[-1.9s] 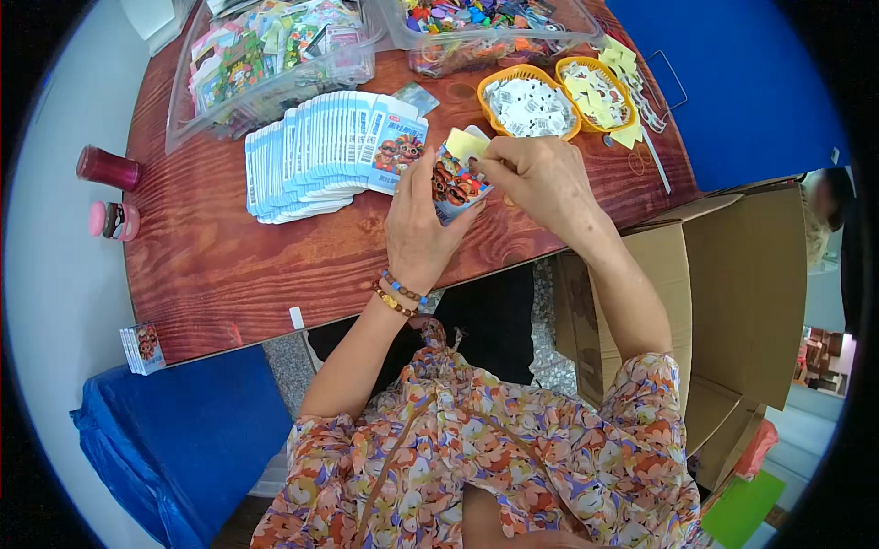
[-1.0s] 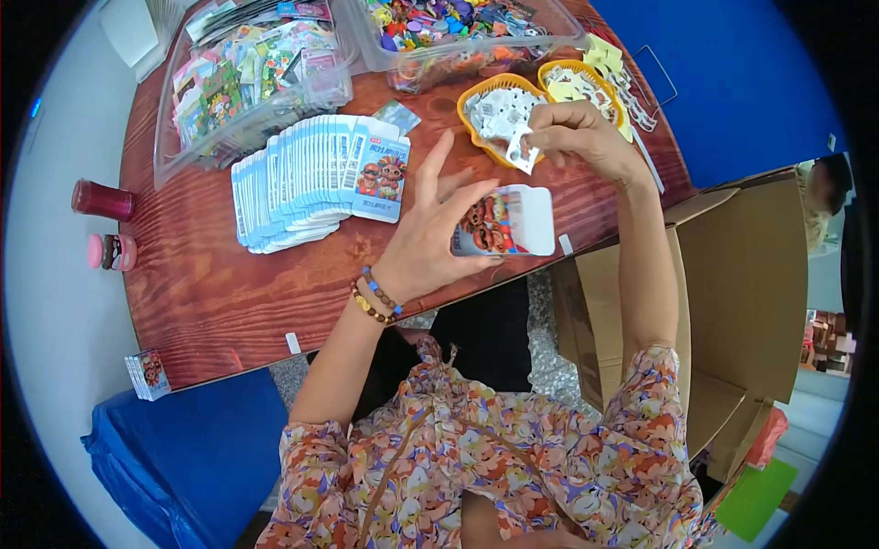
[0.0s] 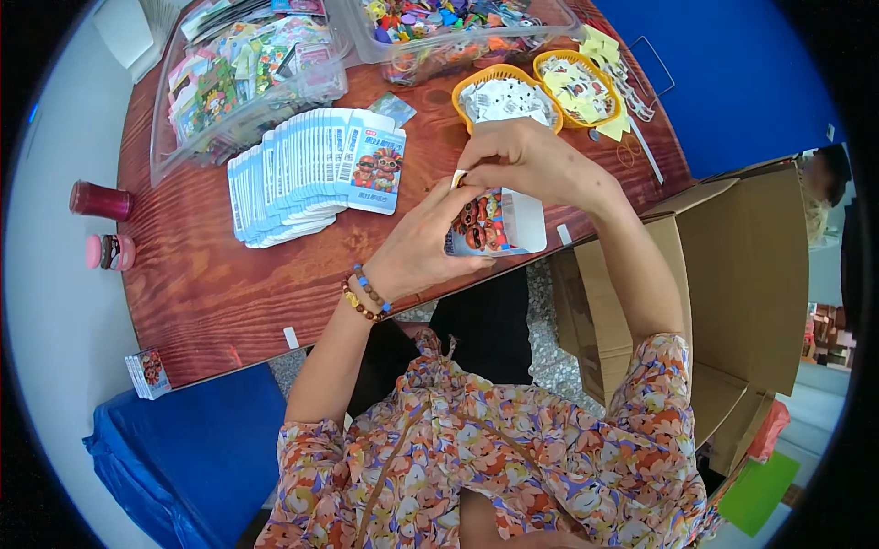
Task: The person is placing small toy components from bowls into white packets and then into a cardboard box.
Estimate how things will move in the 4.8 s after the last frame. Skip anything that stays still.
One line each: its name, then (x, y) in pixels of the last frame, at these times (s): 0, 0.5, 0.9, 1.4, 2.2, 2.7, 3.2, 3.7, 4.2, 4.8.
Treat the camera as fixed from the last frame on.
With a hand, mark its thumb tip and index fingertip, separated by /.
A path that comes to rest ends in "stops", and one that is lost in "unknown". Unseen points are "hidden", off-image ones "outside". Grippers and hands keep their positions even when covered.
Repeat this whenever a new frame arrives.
small blue cartoon carton: (492, 224) (454, 195) (459, 203) (459, 229) (461, 241) (463, 233) (470, 236) (463, 235) (460, 231) (456, 239)
yellow-backed sticker: (457, 180) (458, 159) hidden hidden hidden hidden hidden hidden hidden hidden
left hand: (488, 267)/(482, 188) (472, 225)/(432, 167) (476, 231)/(424, 182) (437, 247)/(435, 220) (430, 259)/(449, 234) (441, 252)/(449, 227) (448, 260)/(457, 238) (446, 260)/(453, 236) (440, 255)/(448, 226) (434, 257)/(437, 230)
right hand: (474, 174)/(467, 166) (480, 175)/(484, 162) (473, 221)/(491, 185) (482, 238)/(483, 209) (486, 251)/(479, 222) (502, 232)/(492, 211) (502, 229)/(506, 221) (490, 233)/(489, 226) (500, 225)/(483, 211) (486, 242)/(479, 224)

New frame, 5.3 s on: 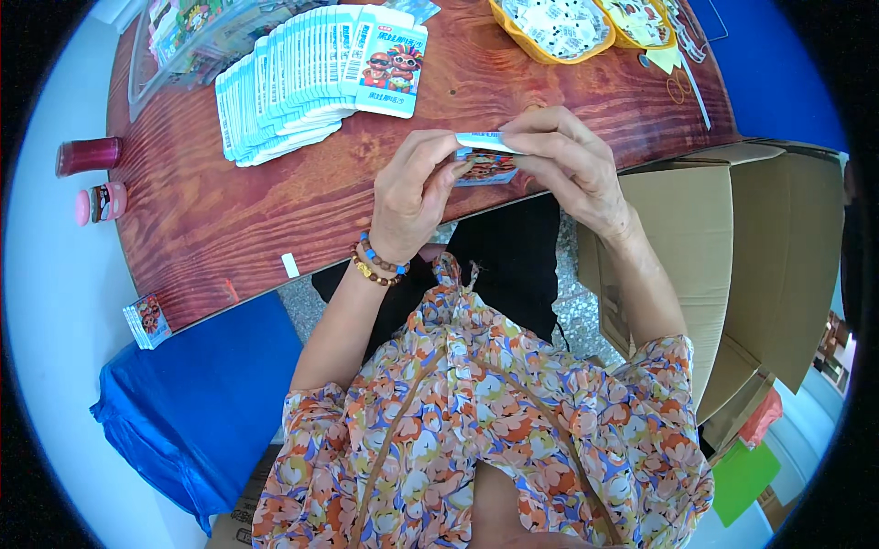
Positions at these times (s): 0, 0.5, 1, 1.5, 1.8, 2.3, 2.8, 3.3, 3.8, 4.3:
small blue cartoon carton: (485, 161) (485, 160) (480, 154) (483, 155) (475, 152) (464, 179) (286, 225) (155, 305) (155, 317) (155, 317)
left hand: (460, 166)/(460, 141) (458, 164)/(436, 128) (459, 155)/(464, 109) (457, 159)/(471, 107) (454, 150)/(471, 107) (438, 176)/(449, 137) (277, 228)/(252, 196) (152, 307)/(136, 290) (188, 267)/(155, 258) (359, 129)/(332, 92)
right hand: (522, 160)/(507, 144) (514, 145)/(495, 125) (517, 148)/(497, 125) (513, 141)/(499, 124) (511, 146)/(486, 119) (501, 164)/(481, 140) (386, 174)/(371, 165) (366, 211)/(350, 207) (393, 95)/(376, 47) (454, 112)/(432, 80)

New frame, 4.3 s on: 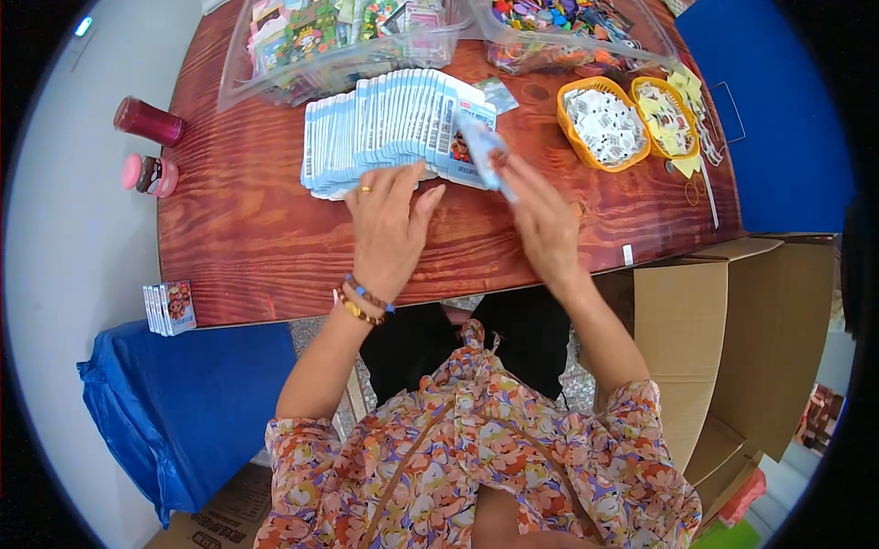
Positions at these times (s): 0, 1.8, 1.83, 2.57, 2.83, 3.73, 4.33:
small blue cartoon carton: (485, 154) (504, 268) (506, 269) (509, 286) (508, 287) (513, 281) (478, 232)
left hand: (434, 193)/(421, 154) (490, 270)/(488, 220) (492, 271)/(489, 221) (502, 285)/(479, 216) (498, 287)/(481, 216) (501, 277)/(504, 232) (510, 264)/(430, 169)
right hand: (515, 197)/(504, 166) (526, 244)/(525, 221) (526, 241)/(525, 221) (531, 241)/(515, 225) (538, 250)/(521, 232) (541, 260)/(528, 232) (495, 204)/(482, 206)

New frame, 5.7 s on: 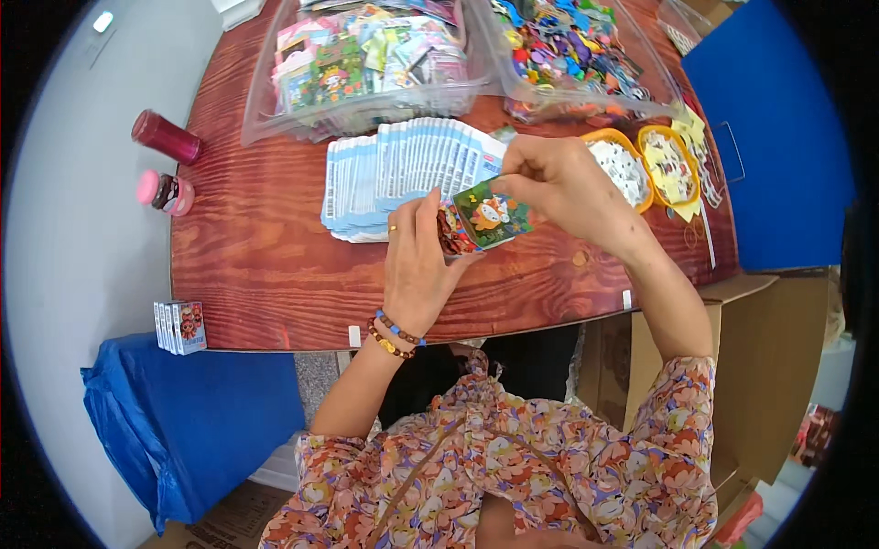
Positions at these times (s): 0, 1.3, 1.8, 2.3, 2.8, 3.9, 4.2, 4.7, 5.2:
small blue cartoon carton: (457, 231) (504, 245) (507, 240) (519, 207) (547, 213) (549, 231) (539, 228) (544, 261) (548, 261)
green cartoon picture card: (492, 214) (506, 242) (509, 239) (520, 203) (551, 202) (552, 225) (541, 221) (546, 256) (551, 258)
thin purple plastic toy piece: hidden hidden (575, 21) (616, 61) (561, 208) hidden hidden hidden hidden
left hand: (469, 253)/(435, 190) (513, 281)/(486, 199) (519, 277)/(487, 199) (528, 246)/(499, 180) (546, 247)/(526, 179) (536, 259)/(536, 192) (536, 259)/(526, 193) (547, 297)/(530, 227) (550, 295)/(532, 226)
right hand: (499, 182)/(515, 185) (566, 35)/(569, 34) (575, 16)/(582, 27) (635, 50)/(632, 65) (589, 194)/(589, 209) (589, 239)/(579, 214) (592, 236)/(586, 220) (595, 173)/(604, 171) (595, 186)/(599, 184)

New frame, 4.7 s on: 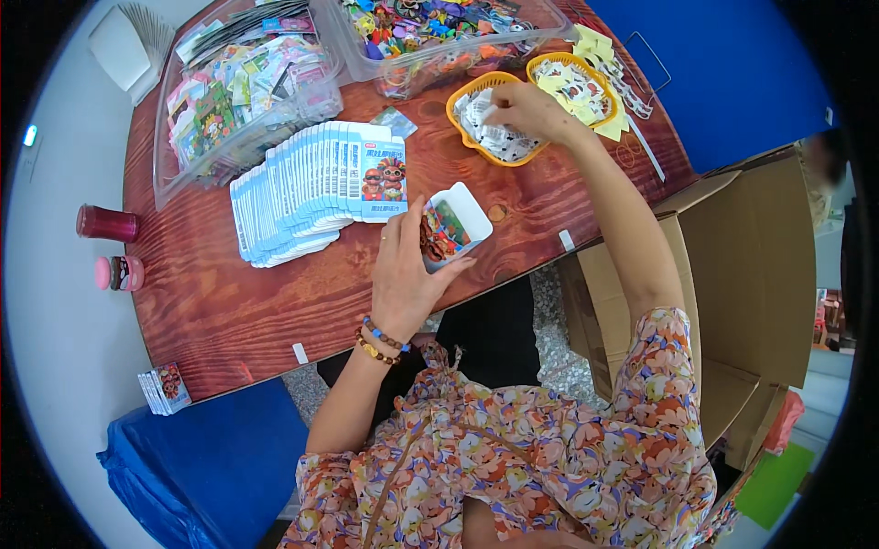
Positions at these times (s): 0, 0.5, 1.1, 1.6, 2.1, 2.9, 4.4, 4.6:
small blue cartoon carton: (450, 226) (458, 225) (467, 191) (464, 191) (446, 191) (454, 201) (452, 243) (453, 249)
green cartoon picture card: (452, 221) (459, 221) (471, 184) hidden hidden hidden hidden hidden
small white printed tag: hidden (500, 134) (472, 161) (475, 176) (438, 173) (451, 187) hidden hidden
yellow-backed sticker: hidden hidden hidden hidden (579, 84) (532, 96) hidden hidden
left hand: (469, 262)/(423, 197) (472, 259)/(428, 196) (477, 220)/(434, 163) (474, 220)/(432, 164) (475, 224)/(431, 172) (470, 234)/(425, 183) (439, 259)/(424, 237) (433, 265)/(437, 241)
right hand: (493, 121)/(502, 116) (498, 134)/(502, 131) (481, 170)/(487, 164) (474, 169)/(462, 150) (569, 84)/(569, 79) (544, 102)/(545, 113) (473, 247)/(473, 216) (474, 253)/(470, 231)

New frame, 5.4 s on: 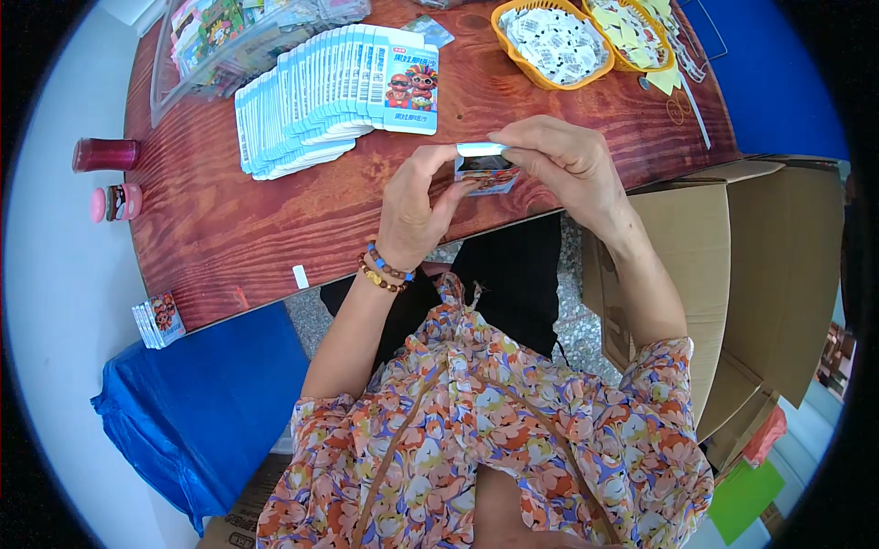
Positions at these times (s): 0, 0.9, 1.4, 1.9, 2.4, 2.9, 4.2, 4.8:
small blue cartoon carton: (485, 170) (482, 172) (489, 162) (348, 229) (166, 311) stops
small blue cartoon carton: (411, 88) (411, 88) (411, 88) (411, 88) (411, 88) (412, 91) (426, 150) (456, 197)
left hand: (465, 184)/(454, 150) (463, 181)/(449, 141) (472, 168)/(481, 128) (351, 226)/(341, 191) (169, 311)/(148, 297) (199, 271)/(167, 258) (447, 189)/(394, 131) (444, 202)/(416, 148)
right hand: (515, 157)/(495, 137) (526, 175)/(497, 152) (518, 163)/(503, 135) (428, 186)/(410, 174) (377, 213)/(361, 208) (414, 133)/(396, 91) (470, 132)/(468, 113) (483, 160)/(472, 139)

